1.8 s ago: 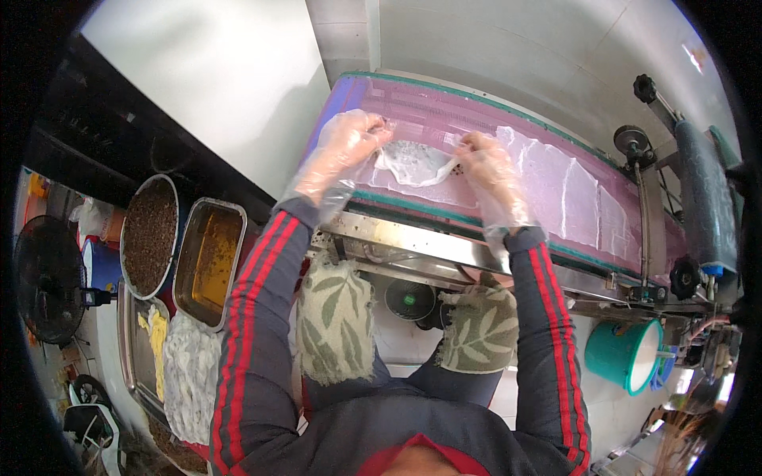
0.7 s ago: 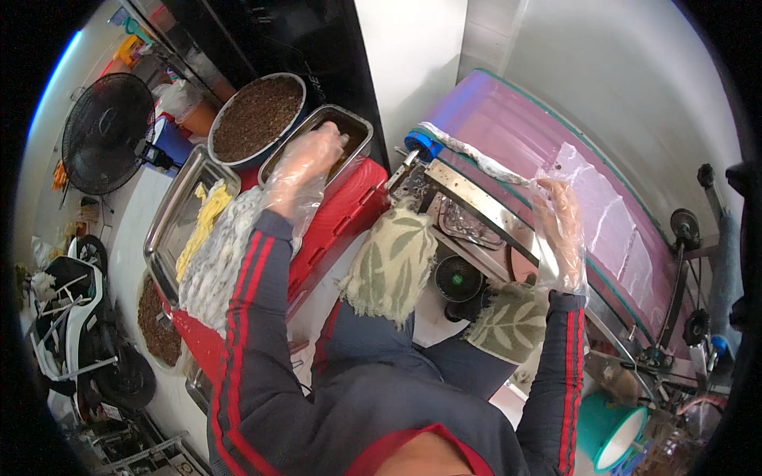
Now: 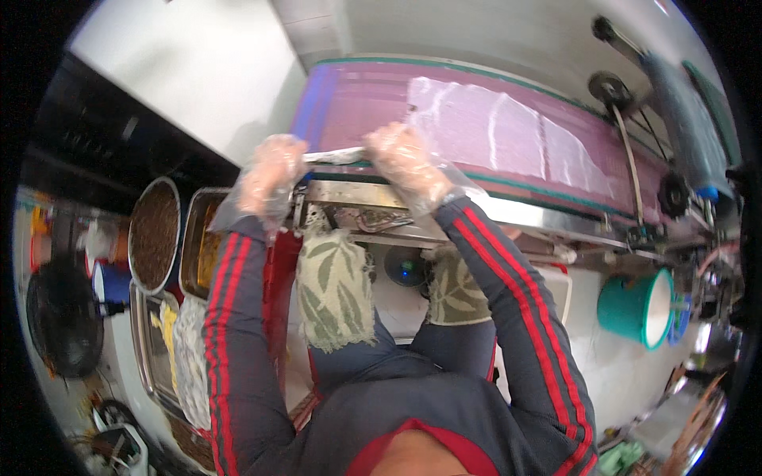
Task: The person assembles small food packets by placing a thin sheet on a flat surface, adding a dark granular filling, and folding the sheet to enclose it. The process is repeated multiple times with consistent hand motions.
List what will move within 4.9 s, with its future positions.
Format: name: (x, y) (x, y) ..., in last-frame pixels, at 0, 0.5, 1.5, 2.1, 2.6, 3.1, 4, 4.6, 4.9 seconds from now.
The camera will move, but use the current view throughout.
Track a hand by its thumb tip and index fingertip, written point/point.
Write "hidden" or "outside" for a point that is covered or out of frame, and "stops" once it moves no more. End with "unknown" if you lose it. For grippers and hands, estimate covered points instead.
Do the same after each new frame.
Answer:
filled rice sheet roll: (336, 156) (532, 213) hidden hidden hidden hidden hidden hidden hidden
torn white rice sheet: (474, 129) (474, 129) (423, 125) (422, 126) (374, 74) (416, 121) (478, 79) stops
torn white rice sheet: (571, 161) (571, 161) (571, 161) (571, 161) (571, 161) (571, 161) (469, 135) (465, 143) (440, 131)
left hand: (308, 167)/(302, 150) (480, 210)/(489, 194) (369, 84)/(361, 84) (390, 101)/(377, 102) (347, 40)/(360, 36) (393, 153)/(385, 142) (441, 91)/(432, 86) (443, 126)/(437, 121) (408, 103)/(397, 101)
right hand: (378, 154)/(378, 151) (576, 223)/(573, 208) (489, 311)/(489, 306) (505, 166)/(508, 147) (425, 147)/(413, 109) (430, 133)/(427, 97) (551, 142)/(556, 143) (493, 152)/(504, 151) (480, 154)/(491, 143)

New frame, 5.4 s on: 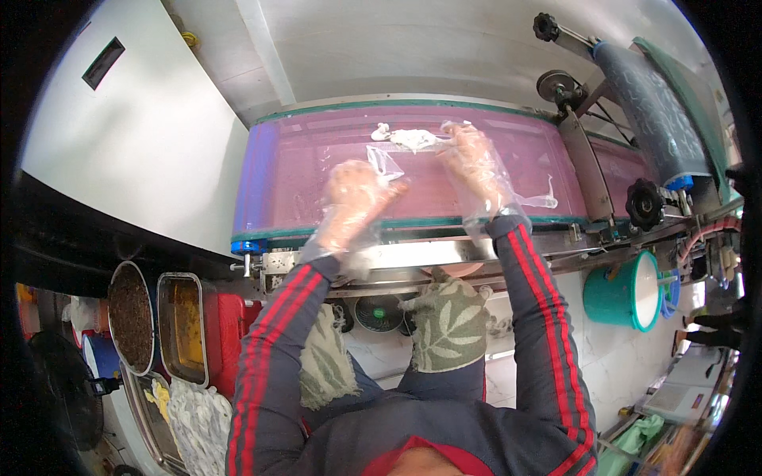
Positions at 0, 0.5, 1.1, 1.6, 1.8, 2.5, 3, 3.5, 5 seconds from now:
torn white rice sheet: (416, 138) (416, 138) (431, 153) (410, 164) (397, 160) (354, 196) (306, 230) (295, 233) outside
torn white rice sheet: (385, 164) (460, 187) (446, 190) (446, 190) (446, 190) (446, 190) (311, 242) (304, 240) outside
left hand: (392, 182)/(368, 179) (440, 170)/(437, 168) (413, 180)/(405, 174) (373, 192)/(369, 183) (375, 185)/(364, 172) (331, 194)/(330, 183) (216, 266)/(215, 259) (182, 286)/(181, 290) outside
right hand: (441, 151)/(443, 130) (525, 190)/(535, 191) (497, 166)/(511, 166) (563, 164)/(568, 161) (590, 158)/(592, 158) (422, 172)/(425, 168) (371, 191)/(373, 175) (382, 189)/(382, 176) (378, 221)/(374, 199)

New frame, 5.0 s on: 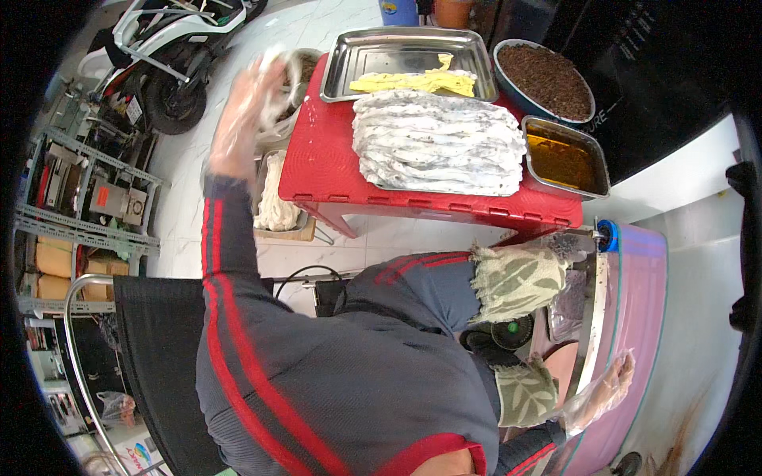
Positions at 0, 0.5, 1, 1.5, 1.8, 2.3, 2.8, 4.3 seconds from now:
steel tray with yellow sheets: (407, 67) (410, 69) (408, 64) (340, 54) (302, 67) (270, 79) (432, 148) (459, 164)
tray of white rice rolls: (438, 143) (438, 143) (435, 143) (431, 135) (413, 101) (397, 73) (397, 59) (397, 59)
left hand: (282, 68)/(285, 70) (327, 83)/(319, 87) (325, 79)/(329, 83) (278, 93)/(280, 93) (271, 121)/(272, 121) (265, 163)/(253, 153) (302, 168)/(303, 158) (558, 102)/(561, 95)
right hand: (620, 359)/(628, 354) (539, 266)/(550, 253) (495, 203)/(500, 201) (477, 200)/(476, 195) (437, 152)/(447, 157) (435, 113)/(432, 106) (473, 207)/(457, 204) (585, 367)/(582, 362)

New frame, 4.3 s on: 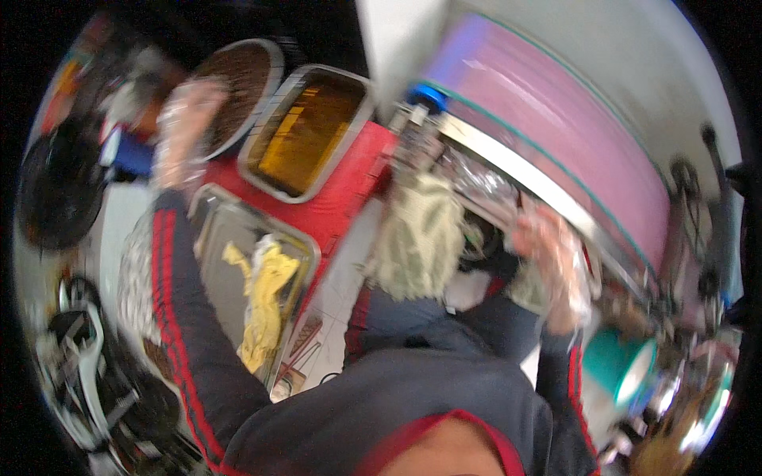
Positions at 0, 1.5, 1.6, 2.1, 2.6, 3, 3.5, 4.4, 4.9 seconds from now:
left hand: (219, 95)/(217, 84) (184, 140)/(179, 146) (176, 140)/(176, 147) (177, 147)/(183, 154) (152, 117)/(152, 114) (157, 87)/(155, 71) (372, 53)/(374, 37) (493, 170)/(493, 165) (498, 195)/(495, 190)
right hand: (542, 226)/(538, 208) (414, 215)/(412, 202) (417, 216)/(416, 205) (404, 218)/(404, 205) (430, 225)/(428, 212) (498, 240)/(489, 224) (567, 260)/(560, 244) (596, 335)/(595, 325) (520, 325)/(521, 322)

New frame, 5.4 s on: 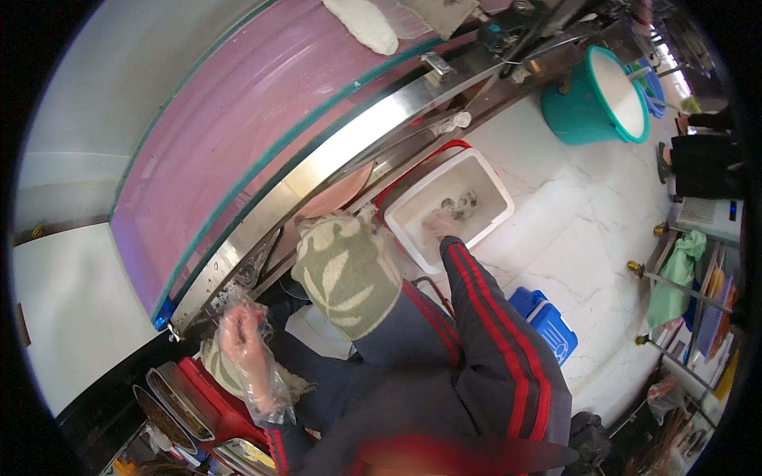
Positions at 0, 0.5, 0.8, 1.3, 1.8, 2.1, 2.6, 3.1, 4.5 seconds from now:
thick white rice sheet lump: (362, 21) (362, 21) (362, 21) (362, 21) (362, 21) (362, 21) (362, 21) (362, 21) (217, 135)
left hand: (248, 311)/(249, 306) (290, 292)/(287, 287) (305, 281)/(301, 275) (306, 283)/(301, 272) (312, 288)/(305, 276) (311, 288)/(306, 278) (307, 275)/(302, 265) (295, 260)/(287, 247) (192, 166)/(192, 183)
right hand: (424, 221)/(426, 218) (432, 216)/(434, 217) (420, 224)/(420, 220) (470, 218)/(474, 210) (476, 242)/(481, 234) (475, 251)/(479, 243) (467, 235)/(470, 227) (455, 208)/(453, 197) (207, 128)/(214, 116)

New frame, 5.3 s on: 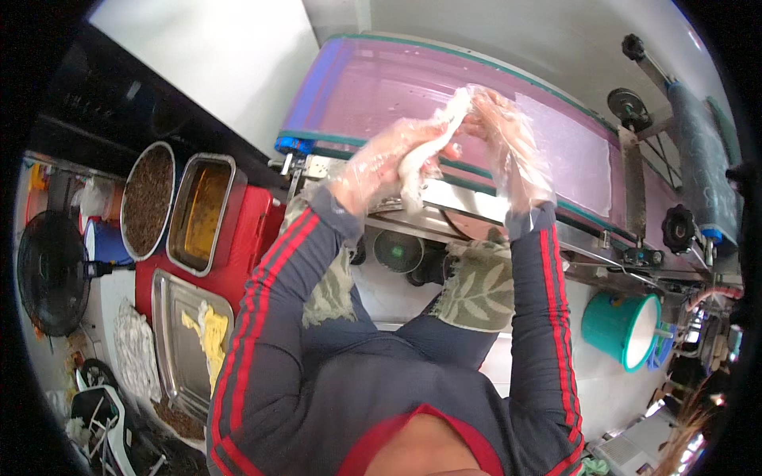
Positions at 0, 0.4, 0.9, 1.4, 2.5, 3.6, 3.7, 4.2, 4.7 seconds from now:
thick white rice sheet lump: (431, 145) (402, 255) hidden hidden hidden hidden hidden hidden hidden
rectangular thin rice sheet: (569, 155) (569, 155) (569, 155) (569, 155) (569, 155) (569, 155) (569, 155) (443, 103) (442, 111)
left hand: (443, 124)/(454, 137) (405, 236)/(414, 236) (369, 203)/(370, 197) (371, 195)/(368, 192) (169, 195)/(161, 186) (500, 126)/(497, 119) (449, 73)/(447, 72) (412, 52)/(404, 57) (418, 98)/(409, 99)
right hand: (486, 107)/(480, 100) (437, 236)/(433, 232) (400, 211)/(401, 200) (423, 225)/(417, 218) (426, 249)/(430, 227) (493, 216)/(497, 192) (519, 161)/(521, 140) (500, 87)/(511, 87) (482, 109)/(485, 106)

